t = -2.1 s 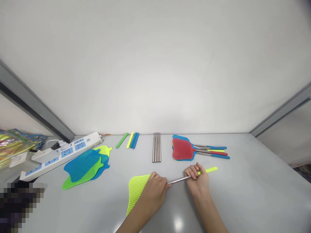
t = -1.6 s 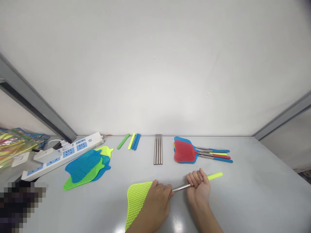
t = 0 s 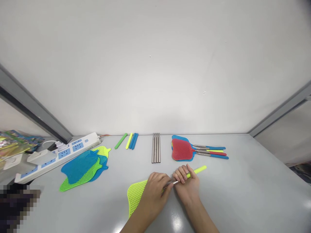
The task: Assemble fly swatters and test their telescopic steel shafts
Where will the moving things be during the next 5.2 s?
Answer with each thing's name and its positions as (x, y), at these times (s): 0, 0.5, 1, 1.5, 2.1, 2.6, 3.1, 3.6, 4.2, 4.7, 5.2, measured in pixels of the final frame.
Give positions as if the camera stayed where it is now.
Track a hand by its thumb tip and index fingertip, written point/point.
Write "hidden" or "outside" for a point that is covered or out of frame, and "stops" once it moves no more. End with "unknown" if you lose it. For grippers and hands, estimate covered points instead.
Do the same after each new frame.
neon yellow fly swatter with steel shaft: (140, 193) (173, 174) (175, 182) (174, 182) (173, 182) (171, 181) (177, 183) (177, 187) (176, 186) stops
left hand: (171, 183)/(173, 185) (159, 169)/(153, 159) (168, 177)/(172, 174) (168, 178)/(170, 175) (167, 178)/(167, 176) (165, 176)/(167, 176) (170, 181)/(173, 176) (170, 183)/(172, 182) (169, 183)/(171, 182) (170, 182)/(170, 181) (167, 181)/(170, 179)
right hand: (188, 166)/(188, 174) (208, 162)/(208, 169) (206, 162)/(207, 172) (202, 163)/(203, 175) (199, 162)/(201, 173) (197, 163)/(198, 174) (207, 157)/(207, 164) (212, 158)/(214, 169) (208, 160)/(209, 171) (208, 160)/(209, 172) (210, 161)/(211, 173)

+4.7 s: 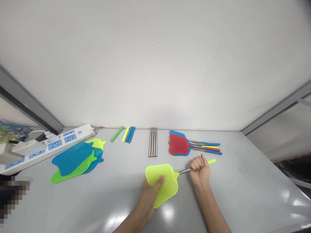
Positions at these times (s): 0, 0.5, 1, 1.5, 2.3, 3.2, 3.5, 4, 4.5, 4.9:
neon yellow fly swatter with steel shaft: (170, 179) (169, 178) (168, 178) (168, 177) (165, 172) (159, 168) (158, 168) (156, 166) (159, 166) (155, 164)
left hand: (165, 175)/(166, 174) (163, 174)/(165, 172) (163, 173)/(164, 172) (162, 173)/(164, 170) (158, 166)/(160, 164) (151, 160)/(152, 159) (149, 159)/(150, 159) (148, 158)/(146, 157) (150, 161)/(148, 157) (143, 157)/(137, 151)
right hand: (203, 155)/(203, 166) (205, 156)/(205, 167) (201, 157)/(200, 169) (199, 158)/(198, 170) (194, 158)/(195, 168) (188, 156)/(189, 164) (188, 156)/(187, 162) (180, 157)/(169, 163) (180, 158)/(171, 162) (174, 161)/(169, 161)

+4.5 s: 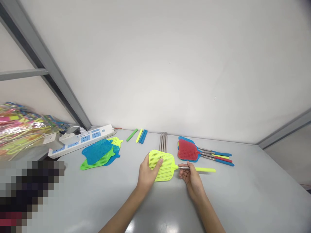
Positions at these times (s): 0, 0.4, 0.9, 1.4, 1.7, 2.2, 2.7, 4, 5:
neon yellow fly swatter with steel shaft: (169, 166) (165, 163) (169, 162) (173, 161) (173, 161) (187, 157) (195, 151) stops
left hand: (162, 160)/(159, 157) (155, 156)/(149, 150) (157, 157)/(155, 151) (160, 161)/(159, 154) (159, 160)/(160, 156) (161, 161)/(162, 162) (162, 164)/(163, 168) (162, 164)/(164, 168) (116, 140)/(114, 138)
right hand: (189, 161)/(180, 165) (183, 163)/(179, 164) (185, 163)/(183, 164) (188, 161)/(187, 163) (189, 161)/(187, 162) (204, 159)/(202, 159) (210, 152)/(218, 153) (207, 153)/(213, 151) (176, 160)/(174, 154)

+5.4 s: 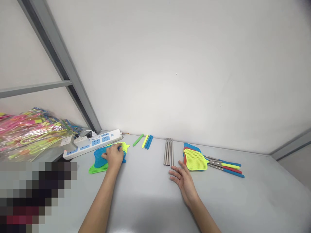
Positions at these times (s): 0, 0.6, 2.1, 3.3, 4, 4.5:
blue mesh swatter head: (103, 156) (112, 155) (145, 190) (142, 184) (143, 181) (143, 180)
left hand: (121, 147)/(123, 145) (131, 145)/(134, 143) (161, 169)/(160, 166) (159, 172)/(157, 171) (163, 177)/(162, 176) (164, 177)/(163, 177)

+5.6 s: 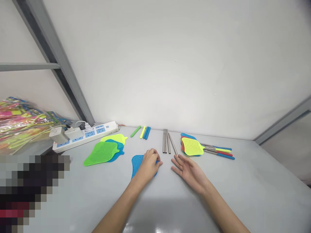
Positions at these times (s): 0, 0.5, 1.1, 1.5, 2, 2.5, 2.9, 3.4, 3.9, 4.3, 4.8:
blue mesh swatter head: (142, 166) (144, 166) (147, 167) (152, 165) (153, 164) stops
telescopic steel shaft: (173, 144) (189, 162) (186, 159) (187, 159) (184, 163) stops
left hand: (162, 163)/(161, 162) (164, 165)/(163, 164) (167, 167)/(165, 164) (167, 179)/(159, 152) (167, 178)/(158, 152) (170, 178)/(161, 153) (170, 178)/(161, 153) unknown
right hand: (184, 157)/(181, 156) (223, 181)/(221, 174) (193, 166)/(187, 161) (179, 156)/(174, 162) (178, 161)/(171, 162) (181, 159)/(173, 161) (216, 151)/(212, 150) (211, 156)/(211, 151) (209, 157)/(209, 153) stops

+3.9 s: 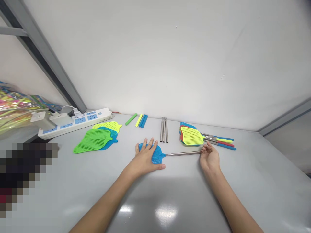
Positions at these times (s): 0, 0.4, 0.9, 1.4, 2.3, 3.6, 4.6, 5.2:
blue mesh swatter head: (151, 153) (150, 153) (150, 152) (142, 158) (145, 153) (158, 152) (169, 170) (171, 168)
telescopic steel shaft: (184, 153) (182, 155) (182, 152) (180, 153) (186, 145) (194, 148) (202, 160) (204, 157)
right hand: (208, 147)/(209, 143) (206, 149)/(207, 145) (207, 147)/(209, 144) (207, 147)/(208, 143) (190, 149)/(190, 146) (203, 143)/(203, 146) (205, 149)/(207, 159) (206, 149)/(210, 157)

